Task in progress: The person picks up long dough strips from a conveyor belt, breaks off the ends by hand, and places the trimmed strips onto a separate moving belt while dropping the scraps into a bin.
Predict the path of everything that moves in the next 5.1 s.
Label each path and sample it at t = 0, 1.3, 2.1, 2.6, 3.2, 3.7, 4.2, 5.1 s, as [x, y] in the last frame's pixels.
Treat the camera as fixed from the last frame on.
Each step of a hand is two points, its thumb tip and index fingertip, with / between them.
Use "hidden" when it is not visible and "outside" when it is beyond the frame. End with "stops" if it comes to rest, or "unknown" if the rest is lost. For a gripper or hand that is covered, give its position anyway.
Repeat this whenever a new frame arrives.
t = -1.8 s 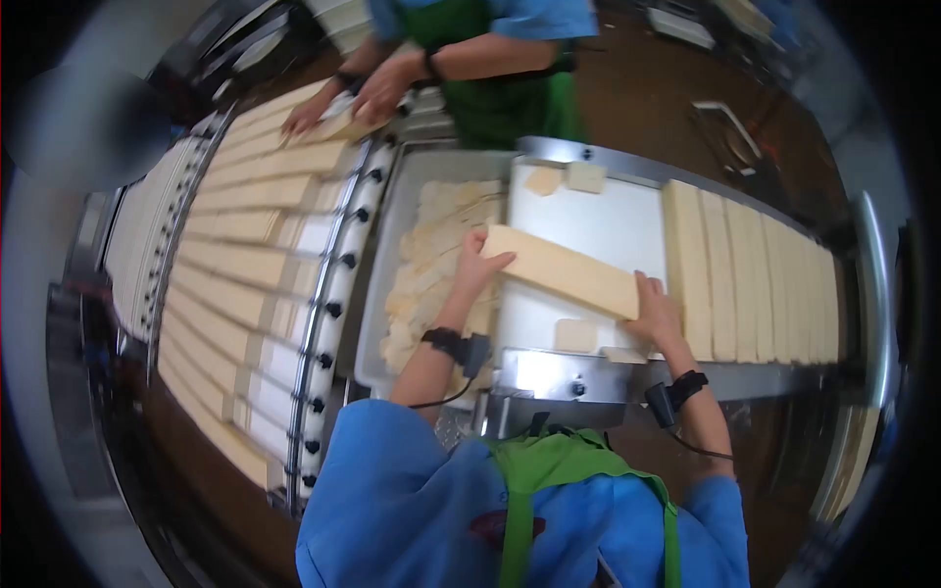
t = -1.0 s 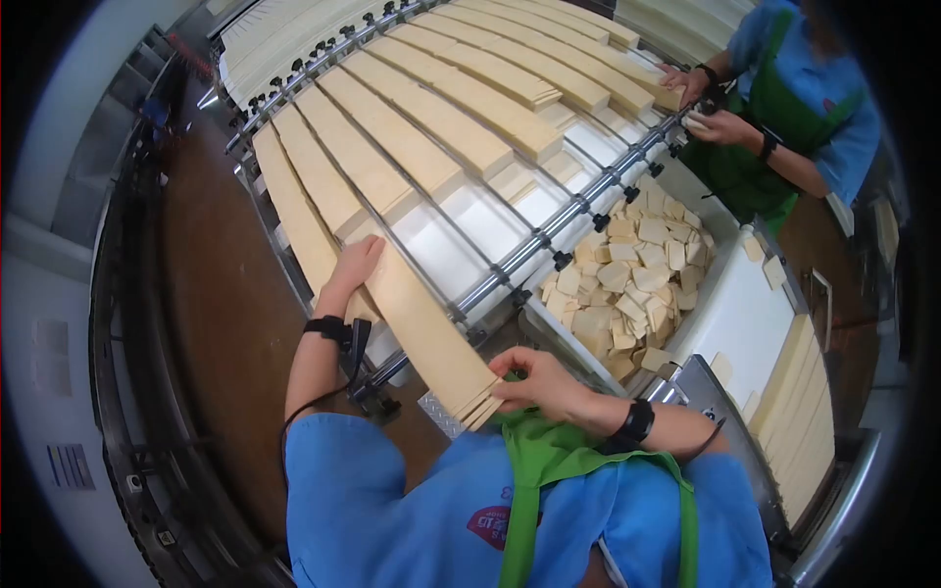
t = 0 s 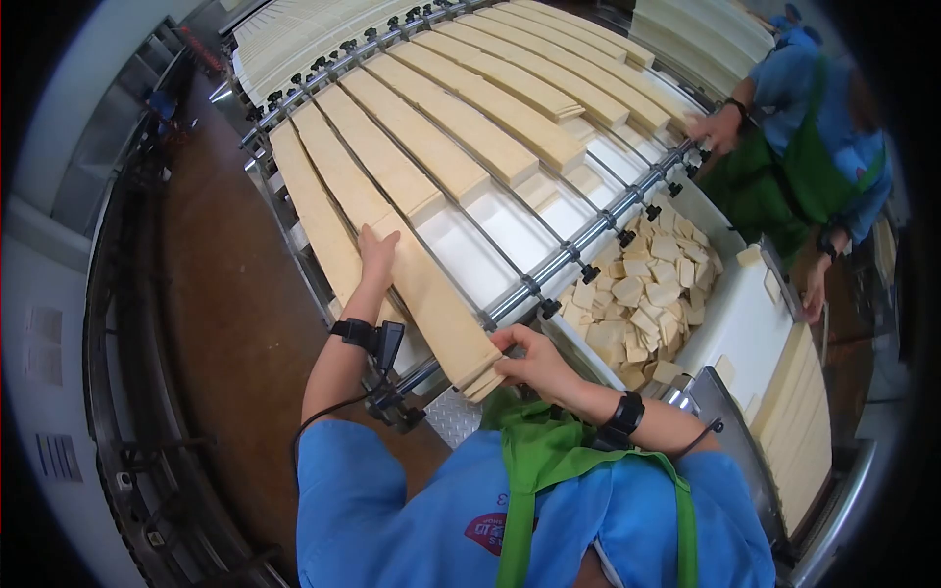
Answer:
long dough strip: [438, 306] [430, 288] [435, 287] [445, 286] [442, 288] [441, 282] stops
left hand: [394, 232]/[366, 228] [477, 367]/[423, 314] [471, 359]/[422, 307] [471, 358]/[422, 307] [469, 355]/[423, 308] [469, 353]/[423, 309] [468, 349]/[421, 310] [465, 343]/[422, 308]
right hand: [496, 366]/[489, 344] [690, 356]/[695, 337] [691, 379]/[692, 369] stops

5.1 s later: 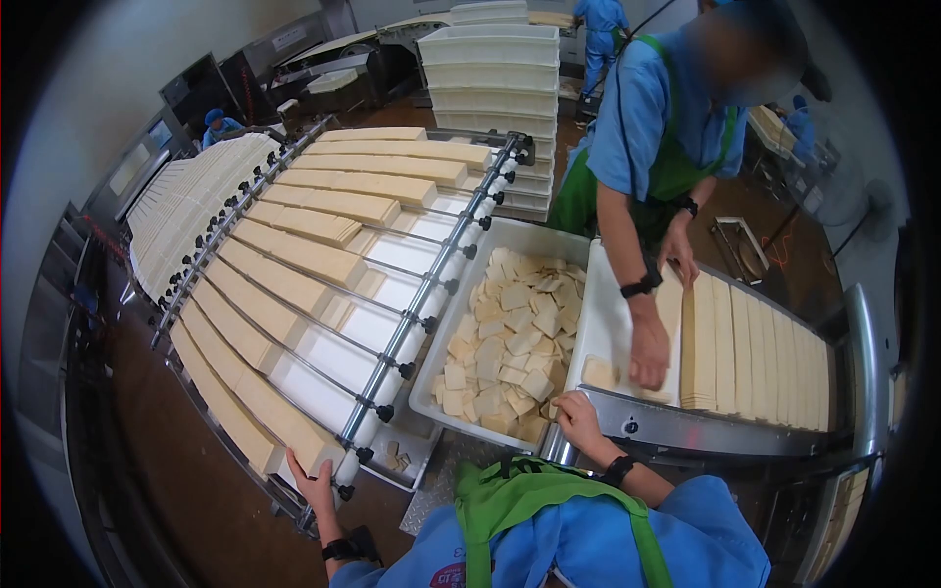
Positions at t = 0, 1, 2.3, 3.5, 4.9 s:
long dough strip: [723, 347] [723, 347] [723, 347] [723, 347] [738, 316]
left hand: [329, 463]/[289, 446] [324, 460]/[291, 447] [339, 445]/[319, 428] [486, 383]/[488, 355] [659, 282]/[652, 264]
right hand: [562, 411]/[557, 404] [562, 410]/[557, 404] [562, 412]/[558, 404] [690, 394]/[706, 397] [679, 390]/[696, 385]

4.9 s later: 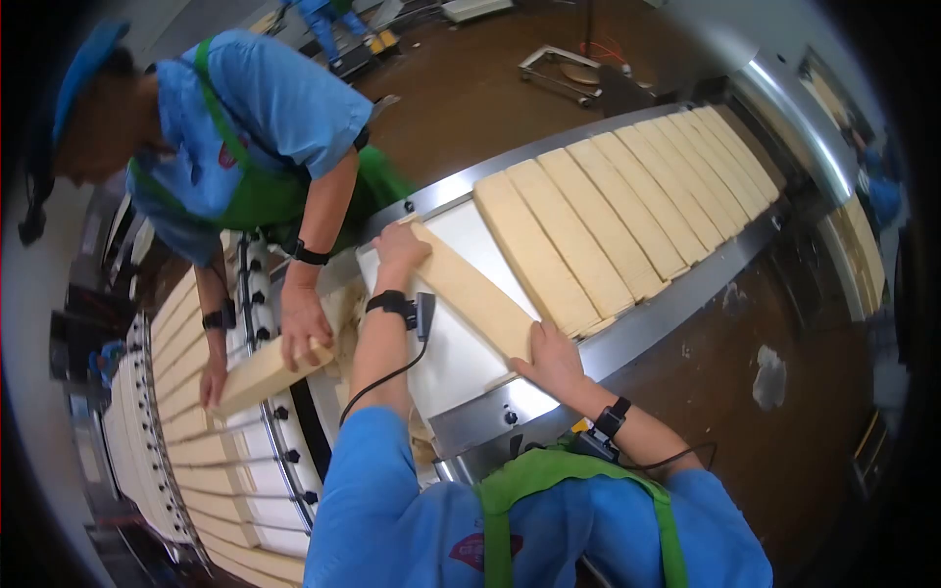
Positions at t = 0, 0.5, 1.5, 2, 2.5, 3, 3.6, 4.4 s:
long dough strip: [473, 297] [341, 415] [246, 563] [249, 553] hidden hidden hidden hidden
long dough strip: [537, 253] [537, 253] [537, 253] [537, 253] [497, 279] [424, 335] [284, 494] [245, 516]
left hand: [425, 250]/[409, 234] [311, 413]/[296, 418] [307, 547]/[283, 534] [323, 487]/[302, 467] [462, 219]/[453, 197] [361, 313]/[345, 302] [234, 505]/[238, 498] [265, 510]/[250, 498]
right hand: [517, 361]/[537, 336] [439, 393]/[415, 345] [309, 538]/[293, 522] [493, 384]/[517, 352] [513, 368]/[537, 349] [488, 383]/[494, 341] [299, 495]/[286, 472] [302, 480]/[291, 457]

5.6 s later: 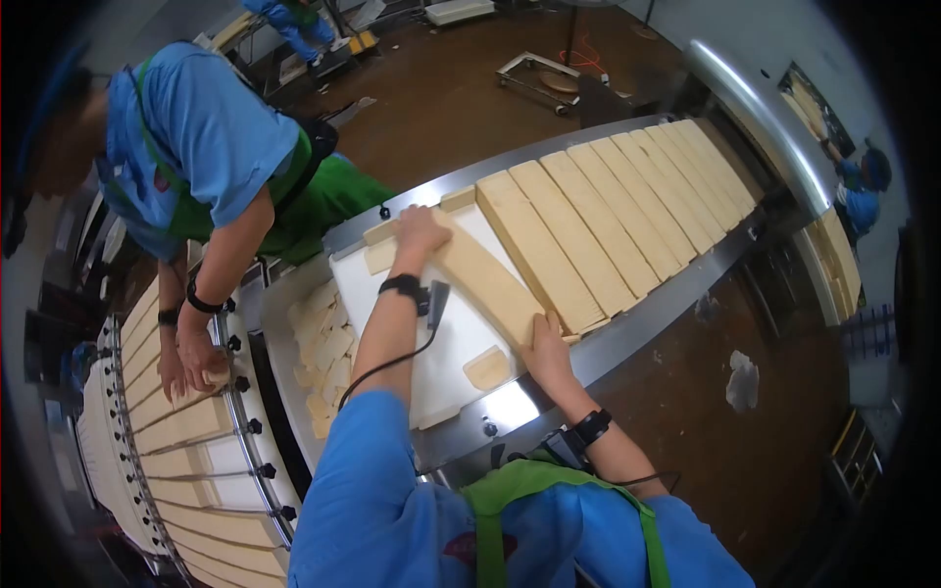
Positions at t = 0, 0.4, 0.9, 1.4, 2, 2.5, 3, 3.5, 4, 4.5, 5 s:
long dough strip: [482, 282] [417, 337] [258, 478] [235, 490] [215, 496] [204, 499] [212, 496] stops
long dough strip: [540, 253] [540, 253] [540, 253] [540, 253] [540, 253] [540, 253] [496, 281] [445, 313] [244, 453] [198, 485] [173, 497]
left hand: [442, 236]/[427, 220] [363, 349]/[339, 346] [203, 489]/[208, 480] [205, 498]/[201, 499] [254, 501]/[247, 493] [257, 482]/[251, 471] [457, 227]/[450, 211] [397, 265]/[380, 251] [216, 427]/[217, 428] [200, 451]/[197, 451] [232, 451]/[228, 444]
right hand: [524, 346]/[537, 320] [483, 358]/[482, 303] [280, 485]/[259, 453] [251, 499]/[228, 473] [264, 481]/[249, 452] [508, 373]/[534, 343] [521, 353]/[550, 332] [503, 375]/[523, 339] [340, 423]/[326, 372] [233, 449]/[213, 424] [246, 447]/[236, 424]

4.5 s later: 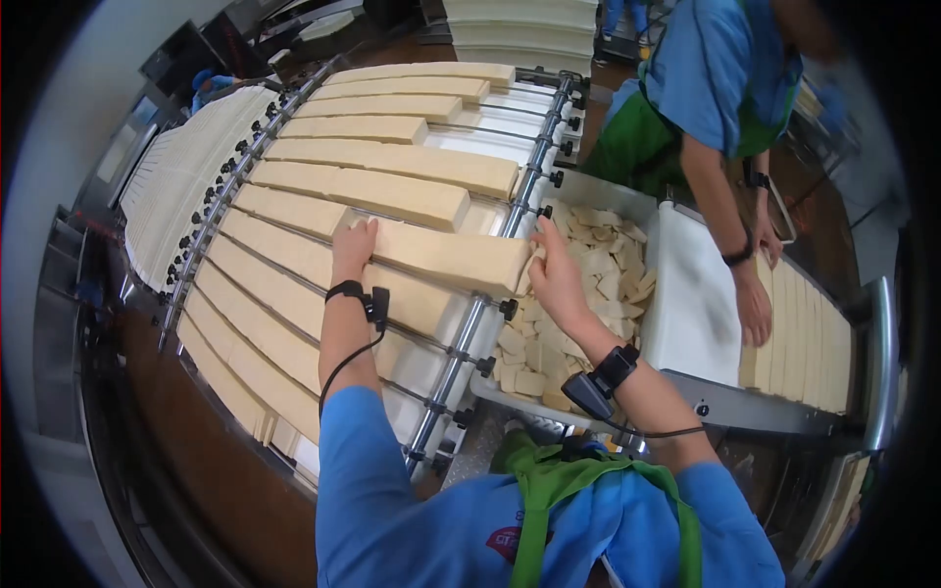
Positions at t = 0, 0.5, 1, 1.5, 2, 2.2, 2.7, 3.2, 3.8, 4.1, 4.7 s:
long dough strip: [444, 256] [425, 237] [442, 242] [608, 263] hidden hidden hidden hidden hidden hidden hidden
long dough strip: [779, 328] [779, 328] [779, 328] [779, 328] [762, 322] [759, 321] [673, 303] [356, 476] [327, 475] [311, 460] [295, 452]
small dough end piece: hidden hidden hidden hidden hidden hidden hidden hidden [391, 536] [367, 514] [391, 500]
left hand: [378, 229]/[366, 228] [486, 260]/[488, 250] [479, 262]/[470, 255] [697, 306]/[694, 292] [760, 263]/[761, 248] [752, 265]/[749, 248] [618, 273]/[596, 258] [253, 422]/[259, 415] [268, 432]/[253, 424] [251, 421]/[234, 411] [372, 515]/[366, 504]
right hand: [540, 260]/[545, 219] [513, 269]/[517, 241] [721, 371]/[723, 359] [760, 373]/[773, 376] [757, 372]/[771, 374] [755, 372]/[770, 371] [718, 345]/[736, 305] [440, 508]/[432, 487] [388, 527]/[377, 511] [372, 500]/[355, 483] [390, 482]/[370, 466]

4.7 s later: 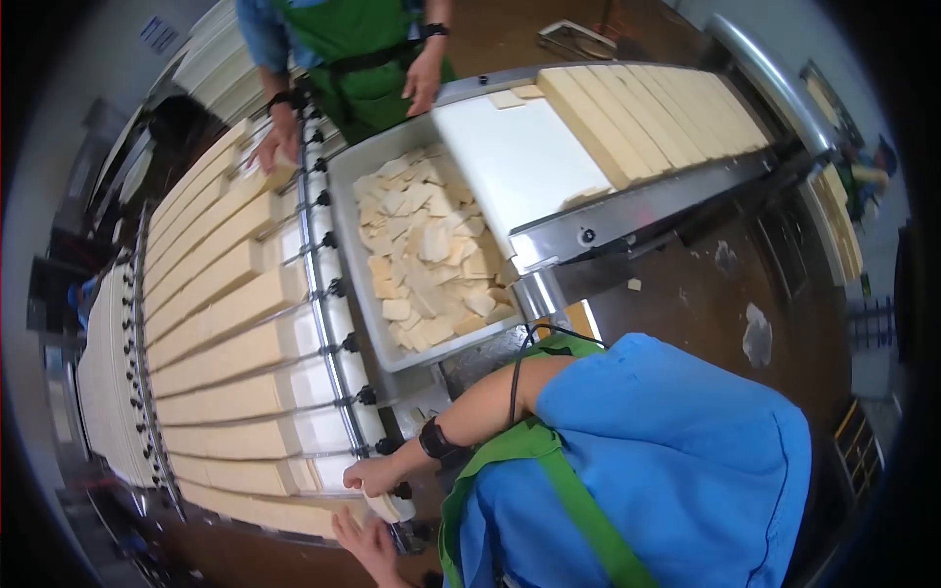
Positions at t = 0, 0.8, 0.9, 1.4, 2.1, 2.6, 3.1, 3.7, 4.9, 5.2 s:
long dough strip: [587, 128] [587, 128] [587, 128] [563, 148] [494, 181] [376, 450] [372, 473] [359, 468] [336, 469] [331, 471]
small dough end piece: hidden hidden hidden hidden hidden hidden hidden [400, 492] [404, 468] [418, 298]
left hand: [371, 525]/[360, 518] [428, 300]/[424, 282] [489, 213]/[481, 190] [549, 86]/[541, 74] [434, 166]/[414, 171] [267, 469]/[275, 461] [288, 484]/[278, 484] [288, 476]/[267, 489] [394, 484]/[338, 507] [392, 485]/[338, 503]
right hand: [370, 490]/[348, 487] [617, 182]/[638, 167] [616, 180]/[638, 168] [614, 177]/[631, 161] [565, 177]/[562, 140] [440, 424]/[420, 411] [419, 482]/[397, 472] [393, 481]/[373, 470] [399, 455]/[368, 452] [433, 290]/[407, 271]

